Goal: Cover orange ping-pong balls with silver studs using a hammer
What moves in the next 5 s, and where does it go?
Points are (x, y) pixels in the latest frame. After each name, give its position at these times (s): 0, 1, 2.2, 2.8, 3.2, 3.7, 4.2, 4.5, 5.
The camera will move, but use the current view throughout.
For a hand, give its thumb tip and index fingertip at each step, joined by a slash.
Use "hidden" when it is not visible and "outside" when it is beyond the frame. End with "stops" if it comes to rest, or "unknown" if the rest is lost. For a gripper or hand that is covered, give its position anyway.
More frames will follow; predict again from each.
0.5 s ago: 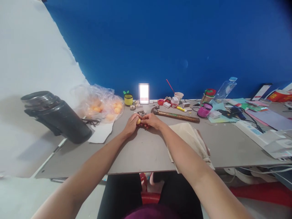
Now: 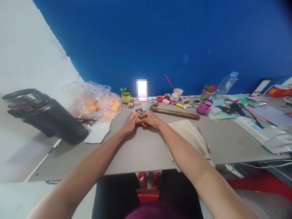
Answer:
left hand: (138, 115)/(140, 118) (137, 114)/(140, 117) (140, 118)/(142, 113) (139, 118)/(141, 112) (138, 118)/(141, 112) (138, 119)/(141, 112) (139, 117)/(141, 112) (140, 118)/(142, 112) (140, 118)/(139, 110)
right hand: (138, 122)/(138, 121) (137, 120)/(138, 120) (137, 119)/(135, 115) (136, 119)/(136, 116) (136, 119)/(136, 116) (136, 119)/(136, 115) (137, 118)/(136, 115) (138, 119)/(138, 115) (139, 115)/(138, 114)

